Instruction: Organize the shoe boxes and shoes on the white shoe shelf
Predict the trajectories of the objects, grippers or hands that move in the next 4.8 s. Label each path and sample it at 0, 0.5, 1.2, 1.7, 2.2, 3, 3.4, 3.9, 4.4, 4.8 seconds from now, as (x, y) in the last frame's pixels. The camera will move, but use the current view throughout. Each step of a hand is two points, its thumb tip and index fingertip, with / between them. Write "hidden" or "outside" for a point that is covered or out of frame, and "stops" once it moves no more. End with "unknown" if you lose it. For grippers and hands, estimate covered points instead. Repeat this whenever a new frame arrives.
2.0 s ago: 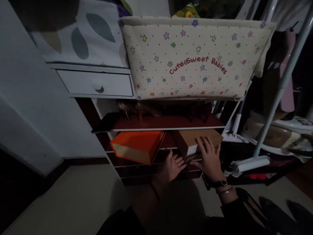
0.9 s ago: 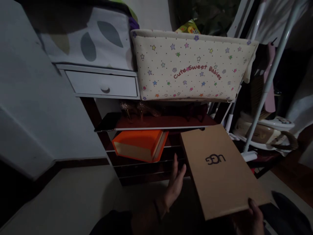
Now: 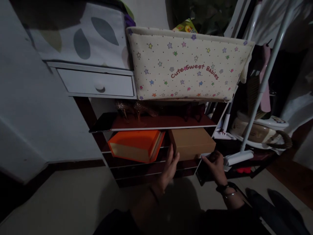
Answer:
orange shoe box: (136, 145) (136, 145) (136, 145) (138, 146) (142, 148) (153, 143) stops
left hand: (178, 152)/(174, 144) (177, 145)/(173, 139) (179, 148)/(173, 141) (113, 144)/(107, 143) (117, 146)/(122, 151) (136, 141)/(140, 145) (137, 140)/(141, 143) (134, 139)/(139, 140) stops
right hand: (202, 155)/(211, 149) (202, 143)/(207, 136) (203, 146)/(214, 138) (170, 166)/(167, 163) (157, 160)/(163, 147) (170, 161)/(172, 155) (201, 143)/(206, 140) (194, 143)/(203, 137) (194, 143)/(203, 138) (195, 144)/(206, 136)

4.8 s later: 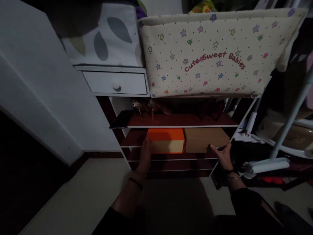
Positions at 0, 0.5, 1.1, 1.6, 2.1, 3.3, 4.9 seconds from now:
glittery gold high heel: (139, 106) (139, 106) (136, 106) (138, 108) (149, 109) (153, 111) (156, 111)
glittery gold high heel: (157, 107) (157, 107) (157, 107) (153, 107) (169, 111) stops
left hand: (147, 138)/(152, 137) (147, 140)/(143, 134) (139, 107)/(132, 104) (143, 104)/(141, 105) (156, 108)/(151, 106) (159, 110)/(155, 105) (186, 117)/(183, 111)
right hand: (211, 145)/(224, 137) (223, 145)/(235, 140) (180, 126)/(185, 118) (145, 105)/(150, 107) (159, 112)/(163, 109) (162, 113)/(167, 106) (220, 111)/(232, 105)

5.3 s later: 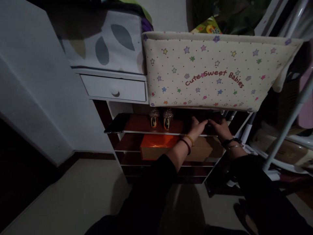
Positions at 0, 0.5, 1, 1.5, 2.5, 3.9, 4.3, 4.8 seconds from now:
dark red high heel: (201, 118) (186, 119) (186, 118) (187, 119) hidden (188, 120) stops
dark red high heel: (216, 118) (208, 119) (202, 118) (201, 119) (202, 121) stops
left hand: (207, 119)/(195, 111) (192, 121)/(185, 114) (194, 120)/(183, 111) (193, 121)/(185, 113) unknown
right hand: (208, 119)/(212, 114) (201, 119)/(205, 115) (194, 119)/(198, 114) (194, 119)/(198, 117) (196, 126)/(202, 119) (215, 215)/(219, 161) (201, 155)/(200, 164) (208, 131)/(204, 125)

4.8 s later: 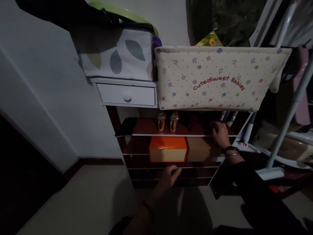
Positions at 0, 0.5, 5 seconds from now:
brown UGG shoe box: (203, 149) (203, 149) (258, 199)
left hand: (182, 168)/(177, 176) (182, 167)/(178, 175) (186, 184)/(192, 179)
right hand: (212, 130)/(208, 125) (196, 136)/(188, 127) outside

